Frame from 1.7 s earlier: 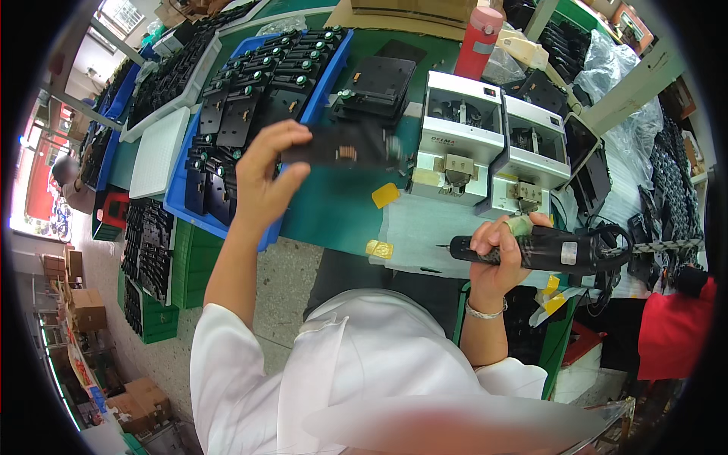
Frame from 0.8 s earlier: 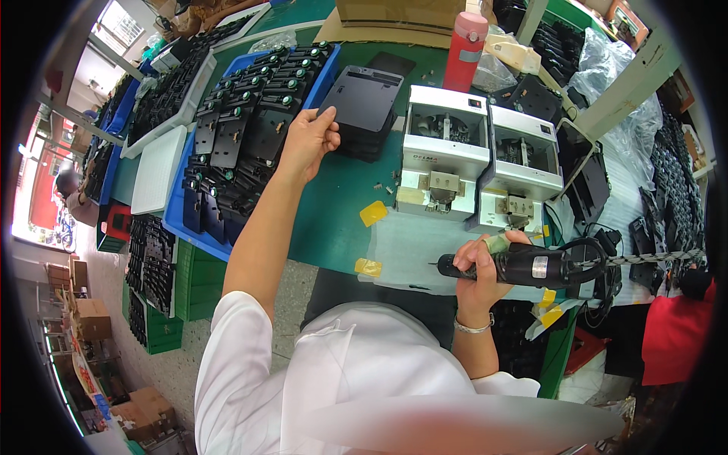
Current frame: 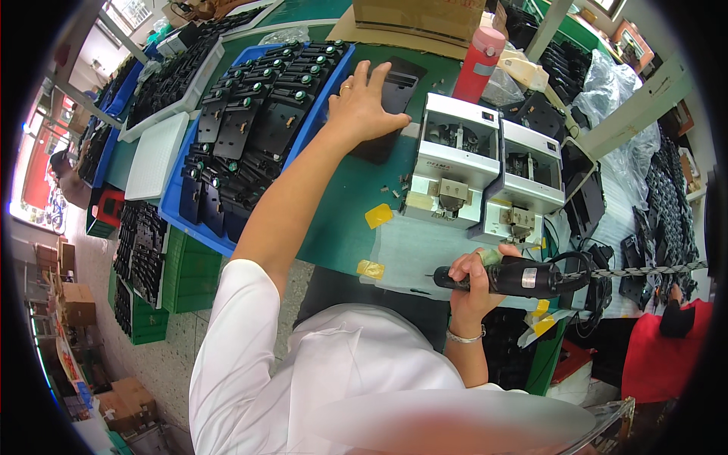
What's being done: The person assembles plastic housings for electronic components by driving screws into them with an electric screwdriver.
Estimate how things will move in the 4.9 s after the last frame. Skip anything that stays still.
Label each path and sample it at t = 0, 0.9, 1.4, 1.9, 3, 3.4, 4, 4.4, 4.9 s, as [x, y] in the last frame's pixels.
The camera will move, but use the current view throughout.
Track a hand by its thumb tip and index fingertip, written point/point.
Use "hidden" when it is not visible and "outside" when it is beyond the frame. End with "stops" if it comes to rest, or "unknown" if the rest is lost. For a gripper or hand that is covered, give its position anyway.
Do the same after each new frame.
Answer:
black electric screwdriver: [512, 278] [516, 276] [501, 269] [505, 275] [503, 268] [506, 272] [541, 247] [531, 223] [516, 165]
black plastic housing: [210, 122] [210, 122] [210, 122] [210, 122] [210, 122] [209, 128] [219, 128] [343, 236] [388, 251]
left hand: [404, 123]/[384, 66] [289, 91]/[272, 63] [404, 116]/[374, 59] [403, 120]/[387, 67] [256, 145]/[223, 122] [257, 147]/[223, 117] [228, 145]/[196, 120] [332, 287]/[311, 222] [366, 287]/[384, 244]
right hand: [475, 261]/[501, 244] [479, 260]/[507, 243] [461, 256]/[490, 237] [467, 260]/[495, 242] [470, 254]/[496, 236] [474, 254]/[499, 235] [524, 214]/[560, 195] [509, 196]/[544, 177] [466, 148]/[492, 130]

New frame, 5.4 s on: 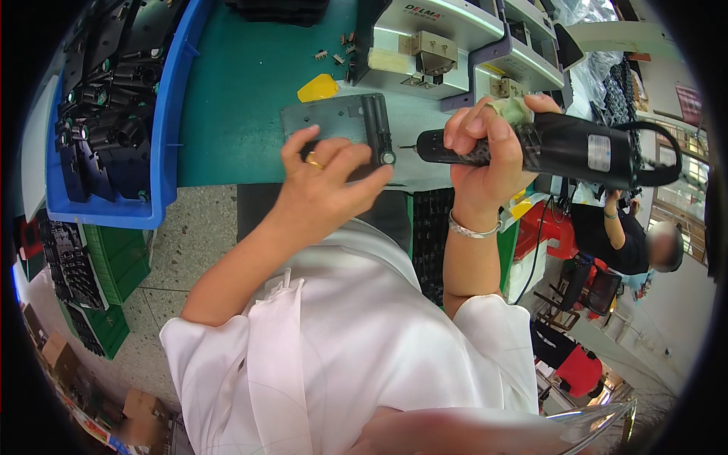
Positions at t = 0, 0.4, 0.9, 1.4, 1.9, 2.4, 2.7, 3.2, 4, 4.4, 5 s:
black electric screwdriver: [537, 147] [541, 158] [547, 171] [550, 182] [547, 192] [540, 218] [537, 191] [523, 158] [505, 145] [548, 162] [564, 105]
left hand: [366, 188]/[387, 174] [381, 168]/[387, 160] [387, 165]/[385, 161] [399, 175]/[399, 166] [388, 178]/[402, 166] [386, 184]/[395, 174] [377, 181]/[387, 161] [372, 176]/[385, 165] [373, 173]/[384, 164] [384, 169]/[385, 166] [388, 167]/[388, 164]
right hand: [494, 115]/[529, 93] [519, 128]/[551, 110] [537, 148]/[566, 124] [556, 167]/[579, 131] [543, 176]/[577, 137] [496, 201]/[548, 153] [517, 166]/[553, 136] [483, 122]/[522, 103] [435, 114]/[483, 104] [528, 124]/[564, 113] [534, 53]/[571, 51]

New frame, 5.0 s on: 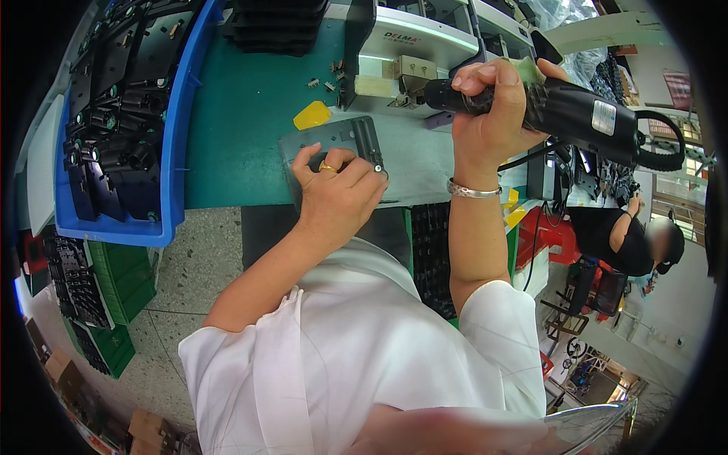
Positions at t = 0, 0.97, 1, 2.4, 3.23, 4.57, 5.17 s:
black electric screwdriver: [537, 109] [512, 175] [508, 178] [489, 202] [487, 191] [584, 157] [526, 185]
left hand: [380, 186]/[380, 182] [368, 197]/[377, 181] stops
right hand: [503, 64]/[540, 56] [466, 157]/[503, 125] [458, 161]/[497, 129] [425, 169]/[479, 152] [427, 155]/[478, 136] [568, 119]/[594, 117] [511, 166]/[544, 133]

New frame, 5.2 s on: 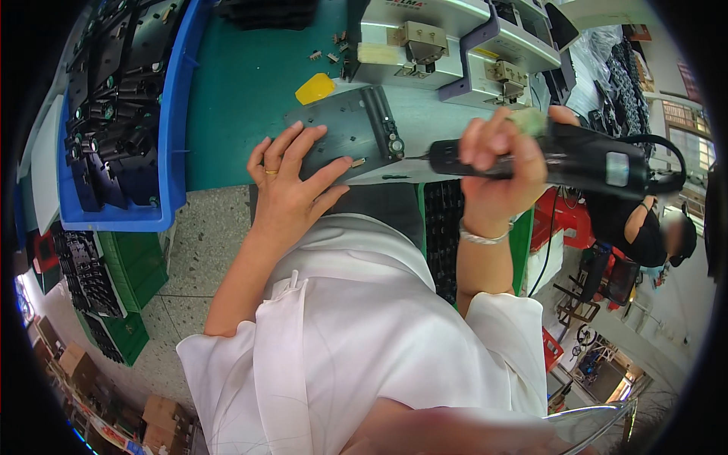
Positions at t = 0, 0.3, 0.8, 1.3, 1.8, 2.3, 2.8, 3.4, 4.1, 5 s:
black electric screwdriver: [546, 160] [495, 153] [481, 139] [461, 128] [582, 182] [605, 151] [605, 134] [512, 171] [459, 161] [428, 170]
black plastic housing: [345, 135] [342, 134] [340, 133] [339, 132] [362, 132] [362, 132] [362, 132] [337, 136] stops
left hand: [339, 192]/[344, 166] [340, 190]/[350, 171] [343, 189]/[353, 170] [348, 185]/[353, 166] [360, 224]/[364, 198] [394, 454]/outside outside/[381, 450] [341, 194]/[335, 178] [347, 181]/[344, 161] [337, 184]/[331, 135]
right hand: [530, 138]/[564, 104] [421, 134]/[472, 96] [400, 125]/[447, 91] [380, 126]/[416, 107] [573, 146]/[611, 147] [600, 116]/[630, 122] [586, 95]/[616, 95] [486, 139]/[528, 105] [404, 134]/[462, 99] [354, 147]/[397, 128]

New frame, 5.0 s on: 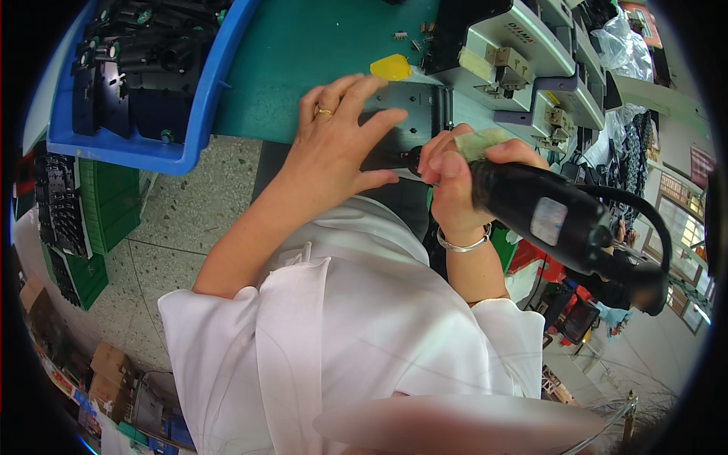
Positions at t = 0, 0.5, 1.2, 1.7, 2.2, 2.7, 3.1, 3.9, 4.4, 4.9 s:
black electric screwdriver: [510, 193] [558, 218] [554, 156] [558, 178] [550, 184] [545, 181] [549, 178] [585, 207] [618, 156] [618, 113]
black plastic housing: [398, 123] [388, 131] [450, 85] outside outside stops
left hand: [382, 171]/[396, 122] [361, 188]/[378, 114] [386, 107]/[363, 41] unknown
right hand: [443, 148]/[495, 148] [539, 187]/[571, 176] [514, 138]/[544, 112] [531, 156]/[554, 138] [525, 159]/[543, 144] [517, 158]/[541, 143] [528, 155]/[546, 135] [583, 180]/[598, 172] [604, 113]/[627, 116] [579, 69]/[610, 66]

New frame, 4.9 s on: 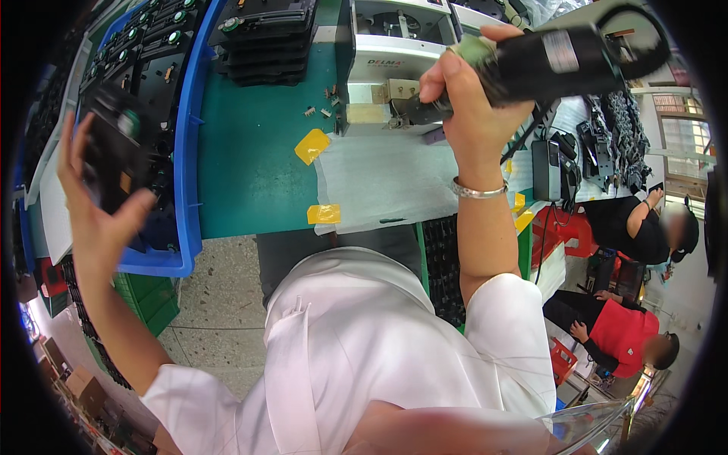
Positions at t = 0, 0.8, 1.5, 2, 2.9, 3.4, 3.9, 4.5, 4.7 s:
black electric screwdriver: [512, 74] [514, 186] [492, 185] [479, 193] [539, 158] [529, 117] [532, 134] [499, 208] [494, 210]
black plastic housing: [116, 150] [350, 188] [344, 185] stops
left hand: [146, 192]/[78, 112] [358, 239]/[372, 200] [375, 228]/[388, 216] [374, 225]/[385, 218] [390, 213]/[393, 206] [387, 210]/[392, 207] [359, 215]/[370, 202] [366, 217]/[389, 208] [366, 216]/[389, 209]
right hand: [442, 58]/[479, 27] [481, 167]/[515, 136] [439, 163]/[479, 136] [416, 173]/[466, 140] [526, 119]/[574, 102] [488, 77]/[535, 59] [483, 114]/[522, 75] [448, 196]/[488, 164] [444, 194]/[487, 165]

